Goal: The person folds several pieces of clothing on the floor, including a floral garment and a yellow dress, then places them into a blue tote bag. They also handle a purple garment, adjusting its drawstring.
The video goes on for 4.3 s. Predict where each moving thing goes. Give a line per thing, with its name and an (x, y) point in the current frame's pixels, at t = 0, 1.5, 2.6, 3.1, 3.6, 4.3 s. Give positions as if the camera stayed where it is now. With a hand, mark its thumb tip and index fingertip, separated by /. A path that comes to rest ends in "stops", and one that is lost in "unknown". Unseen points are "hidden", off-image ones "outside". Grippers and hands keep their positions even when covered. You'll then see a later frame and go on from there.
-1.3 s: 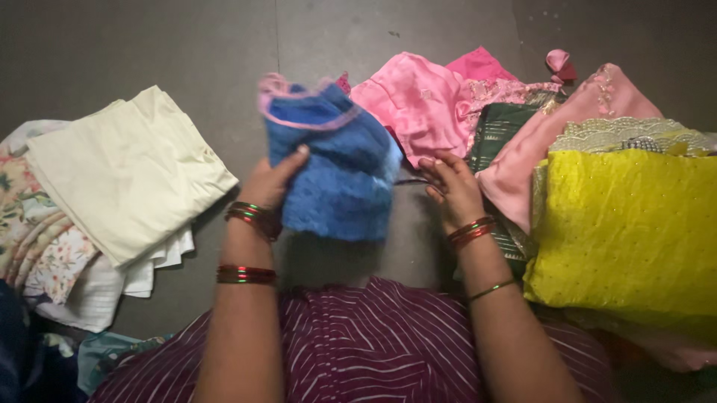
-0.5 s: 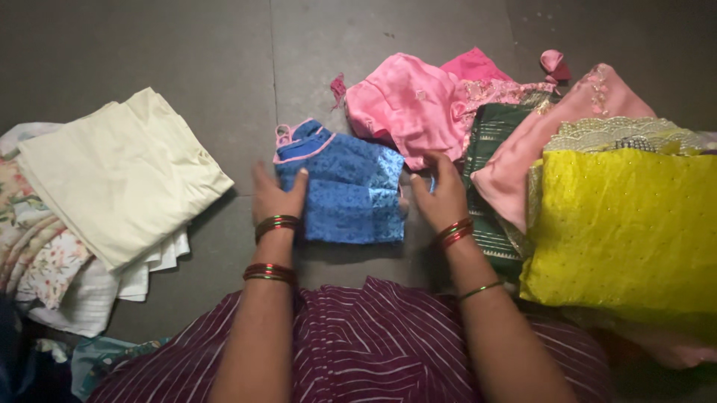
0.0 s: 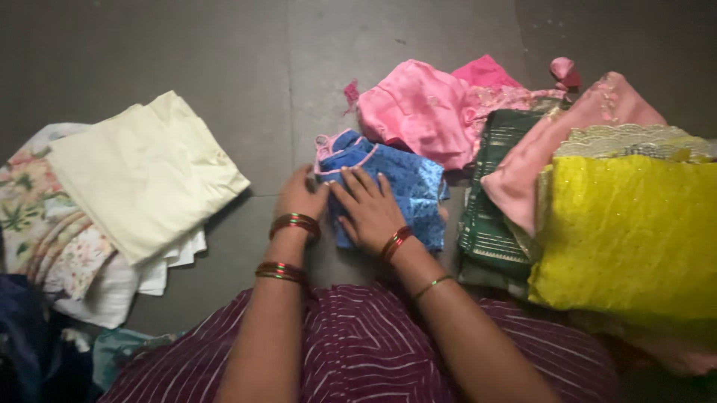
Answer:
blue blouse with pink trim: (387, 190) (499, 121) stops
folded cream garment: (146, 174) (111, 208) (359, 159) (463, 158) stops
white garment with large floral print: (39, 207) (3, 243) (266, 149) (266, 142) (336, 142) (406, 166)
small-print floral shirt: (81, 263) (93, 285) (308, 208) (286, 202) (339, 201) (427, 220)
navy patterned tote bag: (34, 341) (34, 341) (34, 341) outside (39, 297) (245, 257)
left hand: (324, 182)/(308, 165) (70, 276)/outside (200, 203)/(153, 179) (5, 377)/outside (249, 229)/(250, 171) (396, 227)/(380, 193)
right hand: (341, 219)/(334, 182) (212, 226)/(187, 213) (396, 191)/(386, 174) (290, 230)/(274, 182) (371, 183)/(359, 168) (451, 189)/(442, 180)

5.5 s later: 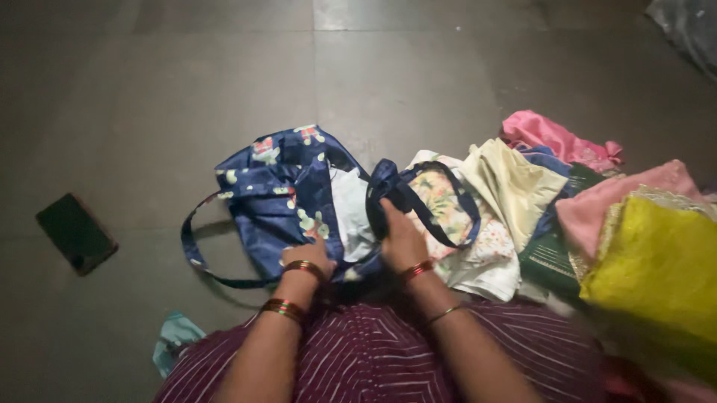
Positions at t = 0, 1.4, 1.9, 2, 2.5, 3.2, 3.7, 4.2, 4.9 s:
navy patterned tote bag: (305, 204) (318, 243) (369, 210) (371, 214) (351, 226) (373, 183) (351, 234) (320, 224) (271, 214)
left hand: (336, 265)/(319, 238) (274, 211)/(272, 198) (283, 209)/(271, 179) (290, 214)/(285, 181) (312, 234)/(307, 222) (265, 200)/(268, 186) (279, 203)/(284, 176) (260, 198)/(233, 165) (243, 210)/(206, 170)
right hand: (386, 234)/(385, 198) (389, 251)/(393, 235) (470, 201)/(470, 202) (465, 198)/(464, 196) (411, 212)/(428, 171) (407, 220)/(373, 181) (367, 270)/(370, 259) (420, 226)/(408, 209) (417, 279)/(414, 236)

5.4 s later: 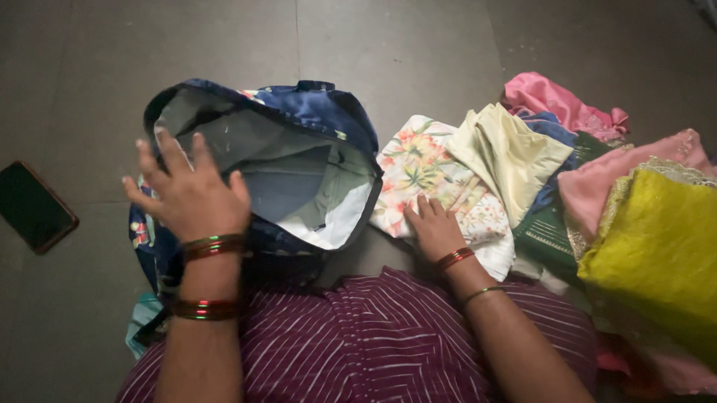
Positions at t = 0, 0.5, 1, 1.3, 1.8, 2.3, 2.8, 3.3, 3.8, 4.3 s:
folded cream garment: (509, 157) (509, 157) (509, 157) (509, 157) (508, 150) (499, 151) (612, 99) (702, 184) (665, 194) (665, 194)
white garment with large floral print: (423, 170) (433, 168) (438, 167) (446, 172) (438, 191) (438, 189) (442, 184) (449, 183) (452, 175) (428, 179)
left hand: (236, 179)/(200, 139) (301, 185)/(289, 176) (385, 216)/(403, 183) (396, 233)/(414, 193) (388, 234)/(402, 228) (385, 237)/(401, 229) (382, 238)/(398, 229) (386, 234)/(401, 221) (384, 223)/(398, 204) (353, 220)/(352, 215)
right hand: (419, 230)/(408, 208) (442, 206)/(440, 189) (438, 209)/(437, 185) (429, 230)/(413, 205) (458, 191)/(486, 155) (484, 186)/(483, 177) (599, 154)/(597, 158) outside (508, 195)/(511, 185) (448, 233)/(458, 203)

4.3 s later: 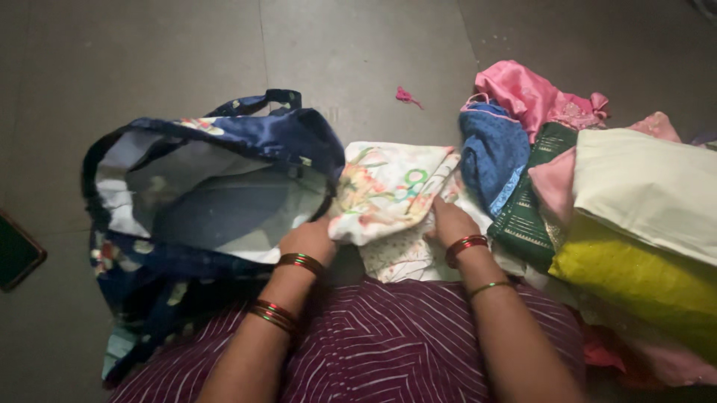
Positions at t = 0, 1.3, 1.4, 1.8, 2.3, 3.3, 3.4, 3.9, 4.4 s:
white garment with large floral print: (394, 188) (335, 160) (333, 160) (310, 194) (324, 209) (326, 210) (325, 211) (325, 211) (323, 203)
small-print floral shirt: (403, 249) (403, 249) (354, 220) (407, 233) (416, 232) (416, 209) (412, 210) (408, 184) (416, 190)
left hand: (331, 232)/(329, 225) (260, 182)/(260, 167) (260, 182)/(261, 165) (215, 180)/(214, 166) (209, 186)/(198, 189) (215, 185)/(206, 191) (215, 183)/(206, 191) (211, 181)/(201, 190) (197, 174)/(195, 188)
right hand: (428, 235)/(436, 204) (400, 226)/(436, 175) (396, 232)/(421, 184) (451, 199)/(451, 177) (415, 224)/(408, 190) (435, 207)/(467, 183) (435, 207)/(460, 187) (442, 182)/(459, 156) (455, 185)/(461, 162)

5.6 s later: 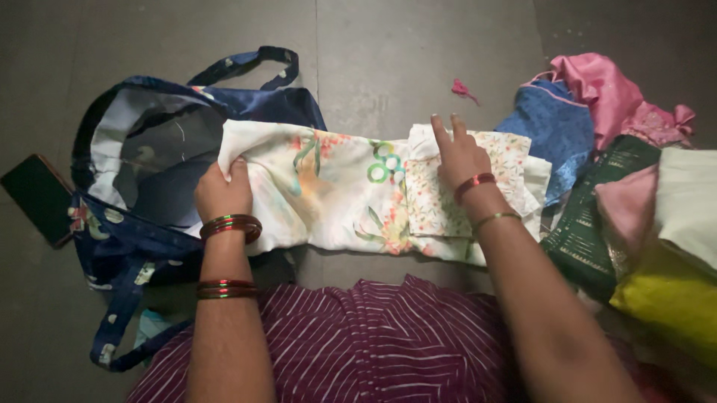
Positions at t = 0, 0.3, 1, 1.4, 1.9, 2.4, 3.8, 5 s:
white garment with large floral print: (364, 190) (355, 193) (399, 191) (452, 195) (466, 204) (450, 200) (444, 200) (422, 162)
small-print floral shirt: (462, 185) (461, 187) (444, 137) stops
left hand: (238, 159)/(232, 162) (241, 150)/(235, 154) (419, 220)/(434, 188) (397, 196)/(404, 168) (382, 218)/(370, 201) (383, 226)/(371, 205) (378, 223)/(367, 214) (372, 190)/(374, 184)
right hand: (449, 160)/(435, 121) (431, 214)/(423, 194) (420, 221)/(412, 201) (494, 191)/(492, 178) (521, 203)/(532, 198) (498, 203)/(499, 200) (425, 217)/(450, 169) (500, 166)/(479, 151)

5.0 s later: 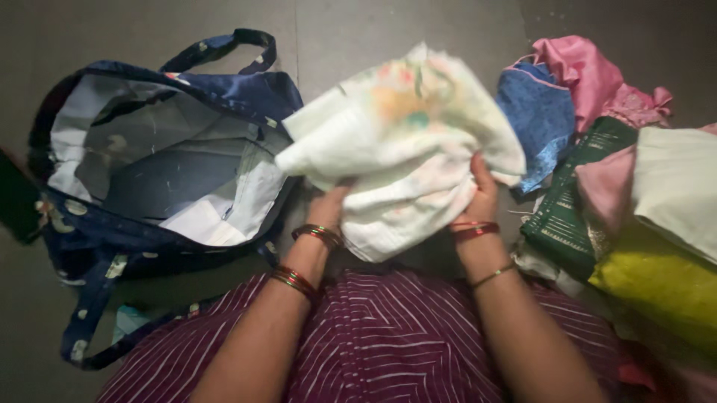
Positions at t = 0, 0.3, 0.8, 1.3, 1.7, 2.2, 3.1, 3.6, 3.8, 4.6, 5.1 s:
white garment with large floral print: (403, 151) (409, 181) (400, 182) (404, 185) (401, 187) (404, 193) (406, 191) (403, 192) (397, 191) (400, 194) (407, 190)
left hand: (354, 180)/(356, 175) (362, 202)/(344, 180) (337, 179)/(319, 171) (318, 174)/(326, 172) (332, 194)/(336, 171) (342, 178)/(346, 168) (345, 196)/(323, 166) (333, 176)/(318, 169) (323, 173)/(308, 173) (356, 199)/(324, 187) (372, 198)/(367, 196)
right hand: (480, 154)/(459, 140) (461, 178)/(467, 170) (434, 190)/(447, 164) (389, 195)/(377, 169) (423, 188)/(411, 171) (390, 240)/(375, 216) (430, 195)/(431, 143) (424, 182)/(419, 160) (419, 186)/(418, 164) (408, 185)/(414, 163) (360, 231)/(378, 177)

